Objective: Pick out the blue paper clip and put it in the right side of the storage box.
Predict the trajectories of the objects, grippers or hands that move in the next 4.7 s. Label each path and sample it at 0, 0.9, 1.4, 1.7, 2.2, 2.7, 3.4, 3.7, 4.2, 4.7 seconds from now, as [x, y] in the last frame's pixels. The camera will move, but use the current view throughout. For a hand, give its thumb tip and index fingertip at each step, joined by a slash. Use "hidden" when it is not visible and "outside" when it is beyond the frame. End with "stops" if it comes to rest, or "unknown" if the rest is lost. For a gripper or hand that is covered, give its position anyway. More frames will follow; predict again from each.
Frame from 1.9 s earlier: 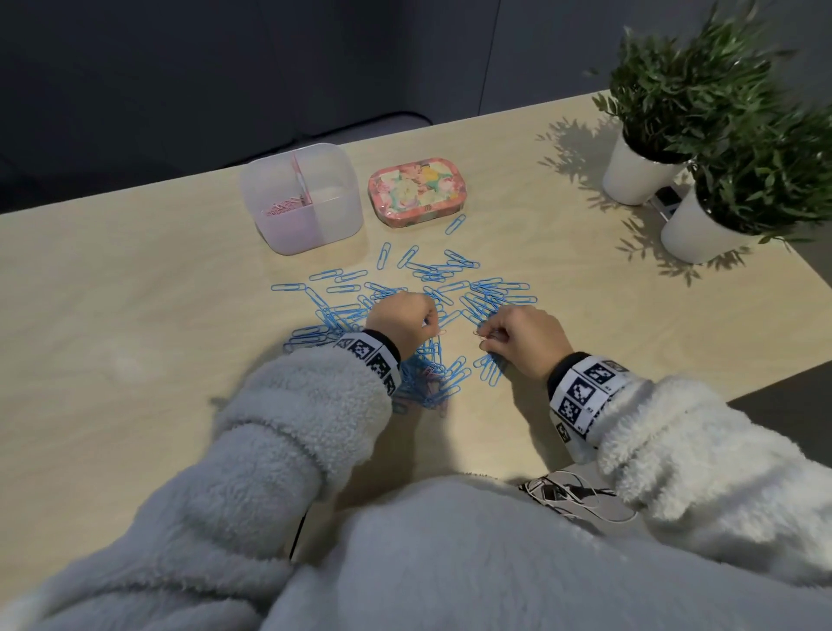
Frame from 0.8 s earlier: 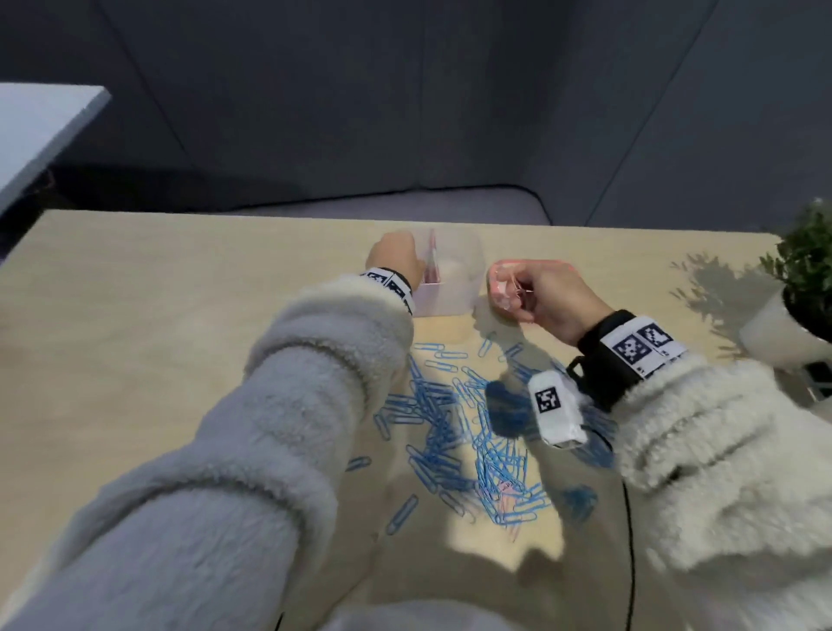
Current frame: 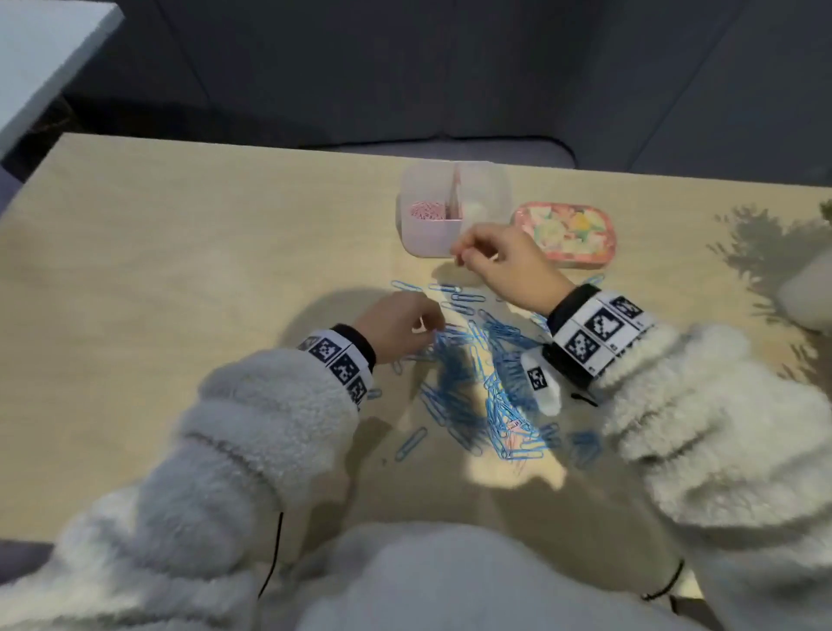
left hand: [430, 336]/[437, 332] [448, 393]/[464, 393] [475, 400]/[478, 397] [467, 382]/[472, 383] [506, 399]/[502, 401] [473, 365]/[482, 365] [484, 424]/[482, 418] [480, 429]/[481, 422] [472, 365]/[463, 379] [482, 380]/[477, 391]
right hand: [464, 254]/[454, 262] [559, 412]/[550, 414] [588, 405]/[575, 409] [590, 409]/[585, 405] [572, 416]/[566, 414] [580, 414]/[577, 421] [504, 437]/[506, 433] [535, 404]/[538, 415] [519, 468]/[540, 463] [527, 466]/[512, 446]

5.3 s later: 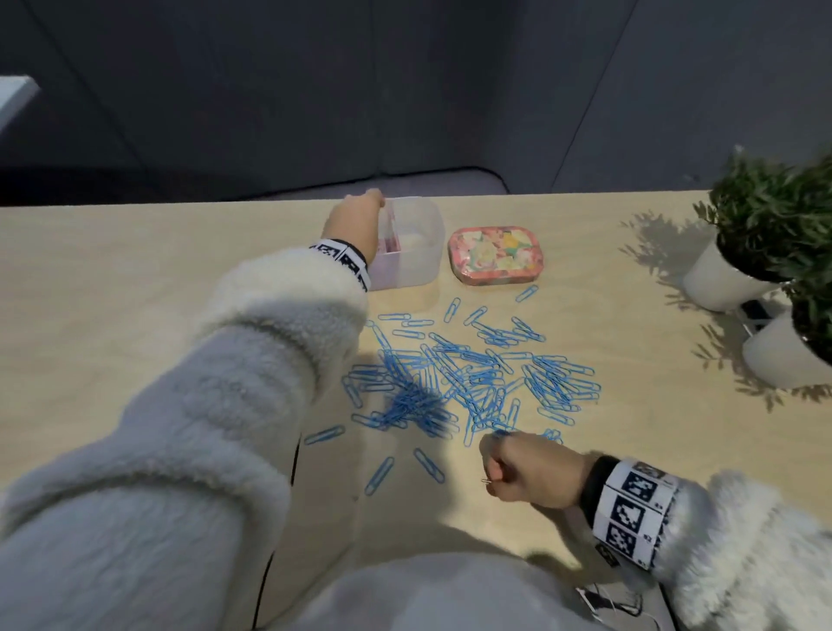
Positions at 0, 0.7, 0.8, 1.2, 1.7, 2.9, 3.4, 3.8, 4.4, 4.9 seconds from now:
blue paper clips: hidden hidden hidden hidden hidden [445, 342] [414, 203] [428, 242] stops
blue paper clips: hidden hidden hidden hidden hidden hidden [414, 332] [422, 224] hidden hidden
left hand: [362, 228]/[377, 206] [312, 420]/[312, 404] [314, 434]/[315, 418] [358, 366]/[352, 360] [407, 344]/[403, 329] [402, 355]/[405, 350] [396, 327]/[405, 328] [403, 226]/[415, 224] [447, 345]/[444, 332] [437, 371]/[440, 344]
right hand: [492, 487]/[497, 484] [355, 233]/[356, 236] [363, 243]/[354, 254] [498, 253]/[487, 252] [463, 331]/[455, 330] [452, 346]/[448, 349] [417, 205]/[418, 211] [475, 210]/[456, 211] [544, 346]/[546, 341] [502, 337]/[515, 329]

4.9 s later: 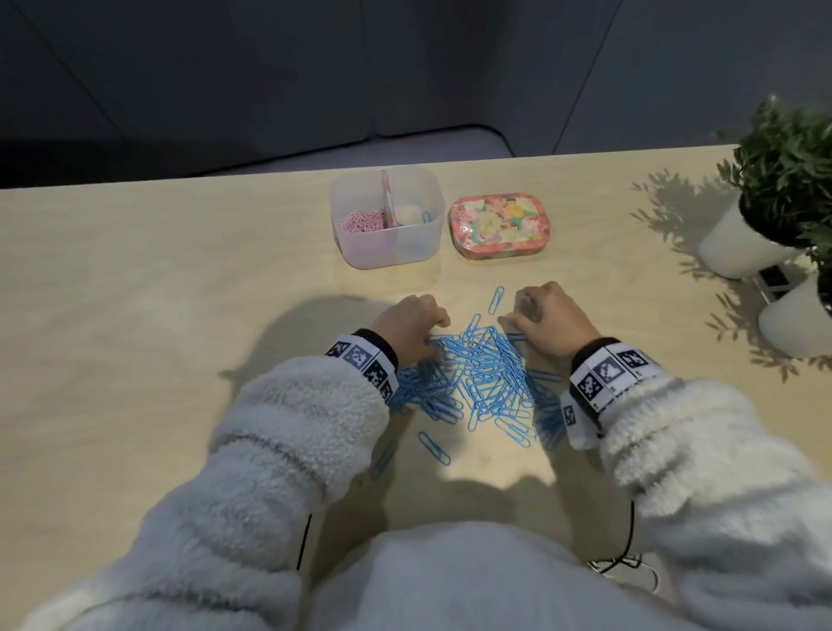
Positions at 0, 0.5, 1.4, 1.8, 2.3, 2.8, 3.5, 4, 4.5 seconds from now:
bunch of blue paper clips: hidden [458, 342] [419, 218] hidden hidden hidden hidden hidden hidden
bunch of blue paper clips: hidden [443, 342] [414, 272] [423, 183] hidden hidden hidden hidden hidden
bunch of blue paper clips: hidden hidden hidden hidden hidden [524, 366] [501, 312] [426, 181] hidden
bunch of blue paper clips: hidden hidden hidden hidden hidden hidden [457, 331] [421, 292] [413, 185]
left hand: [440, 353]/[443, 325] [432, 336]/[436, 332] [408, 250]/[417, 253] [402, 194]/[410, 197] [483, 340]/[478, 313] [477, 375]/[481, 327] [439, 335]/[447, 334] [408, 300]/[410, 295] [408, 204]/[396, 204]
right hand: [508, 316]/[521, 305] [460, 350]/[455, 338] [435, 191]/[432, 188] [553, 305]/[546, 309] [552, 382]/[552, 365] [504, 395]/[515, 339] [513, 325]/[521, 320] [444, 184]/[445, 179] [475, 185]/[458, 190]

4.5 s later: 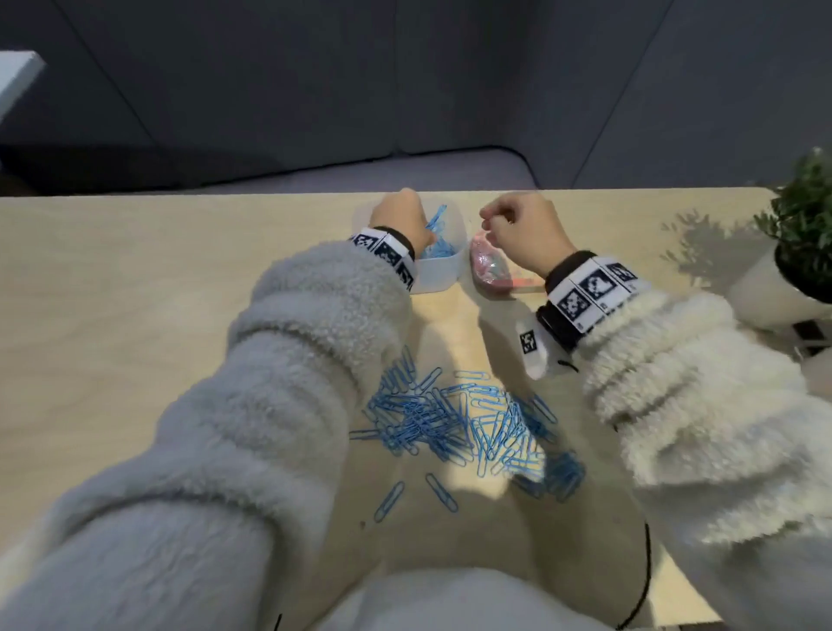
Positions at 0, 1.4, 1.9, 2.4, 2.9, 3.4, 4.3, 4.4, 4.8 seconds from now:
bunch of blue paper clips: hidden [506, 396] [509, 363] [444, 227] hidden hidden hidden hidden hidden
bunch of blue paper clips: hidden [480, 392] [468, 383] [440, 338] [443, 213] hidden hidden hidden hidden
bunch of blue paper clips: hidden hidden hidden hidden hidden [527, 425] [506, 412] [499, 411] [499, 394]
left hand: [430, 237]/[418, 235] [477, 409]/[476, 374] [454, 378]/[459, 371] [436, 346]/[438, 340] [434, 221]/[428, 210] [436, 231]/[443, 245] [464, 428]/[468, 373] [465, 413]/[471, 386] [448, 396]/[457, 386]
right hand: [500, 223]/[482, 225] [492, 420]/[504, 377] [519, 371]/[514, 364] [448, 228]/[458, 227] [527, 312]/[516, 312] [523, 513]/[534, 397] [485, 458]/[497, 394] [482, 435]/[488, 392] [507, 403]/[508, 409]

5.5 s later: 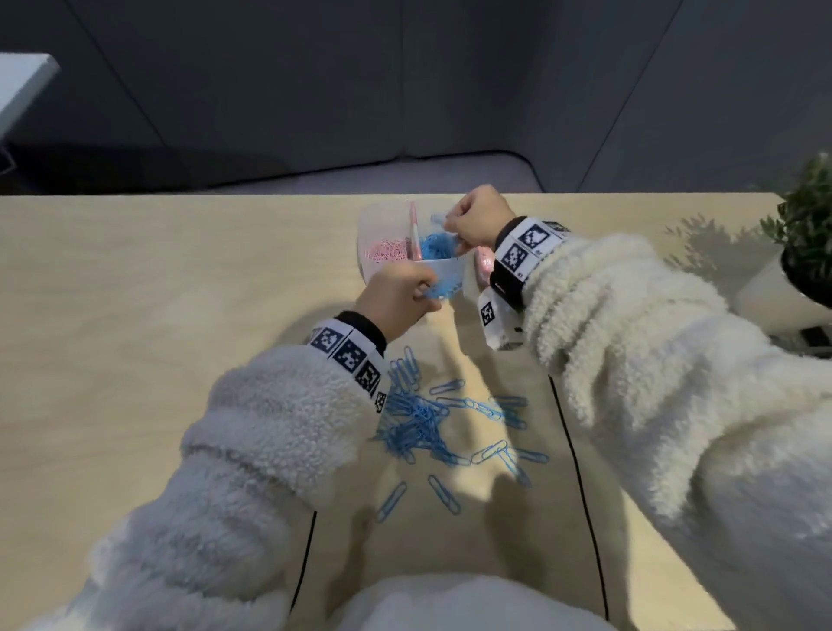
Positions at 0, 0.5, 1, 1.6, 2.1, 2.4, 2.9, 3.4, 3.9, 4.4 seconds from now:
bunch of blue paper clips: [439, 288] [443, 220] hidden hidden hidden hidden hidden hidden hidden hidden
bunch of blue paper clips: hidden hidden hidden [446, 416] [449, 400] [485, 310] [436, 245] hidden hidden hidden
bunch of blue paper clips: hidden hidden [409, 419] [402, 414] [422, 400] [412, 396] [422, 305] [447, 250] hidden hidden
left hand: [435, 303]/[427, 300] [452, 229]/[432, 218] [437, 386]/[421, 342] [408, 457]/[401, 372] [410, 401]/[417, 388] [404, 387]/[410, 378] [416, 305]/[418, 300] [447, 232]/[443, 220] [353, 435]/[351, 416] [402, 500]/[386, 438]
right hand: [447, 226]/[449, 228] [537, 309]/[527, 316] [520, 476]/[523, 416] [430, 458]/[446, 373] [460, 399]/[448, 391] [483, 323]/[482, 321] [435, 223]/[441, 219] [521, 301]/[506, 298] [478, 500]/[490, 423] [446, 509]/[450, 431]

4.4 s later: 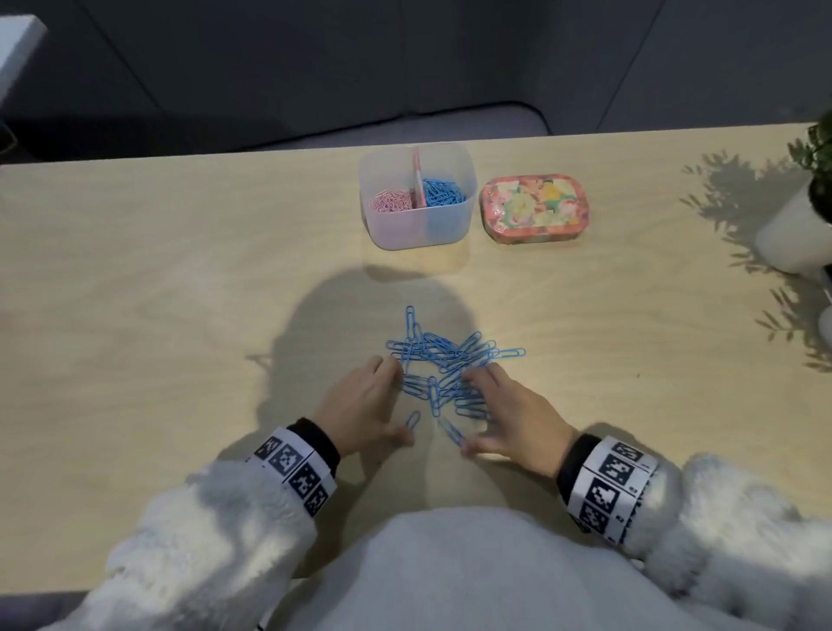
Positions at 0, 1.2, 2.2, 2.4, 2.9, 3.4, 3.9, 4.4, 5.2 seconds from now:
bunch of blue paper clips: [465, 371] [469, 316] hidden hidden hidden hidden hidden hidden hidden
bunch of blue paper clips: hidden [428, 339] [452, 179] hidden hidden hidden hidden hidden hidden
bunch of blue paper clips: hidden hidden hidden hidden hidden [474, 366] [458, 358] [480, 280] hidden
blue paper clips: hidden hidden hidden hidden hidden hidden [441, 358] [433, 357] [451, 182]
left hand: [414, 442]/[396, 385] [417, 342]/[418, 330] [445, 181]/[436, 169] [457, 167]/[446, 161] [412, 340]/[405, 326] [461, 420]/[423, 337] [438, 369]/[442, 343] [426, 362]/[427, 353] [451, 189]/[442, 172]
right hand: [456, 449]/[459, 377] [474, 326]/[488, 321] [513, 194]/[495, 201] [515, 255]/[501, 259] [446, 313]/[436, 302] [473, 437]/[482, 350] [466, 364]/[461, 355] [480, 292]/[485, 284] [504, 263]/[500, 274]

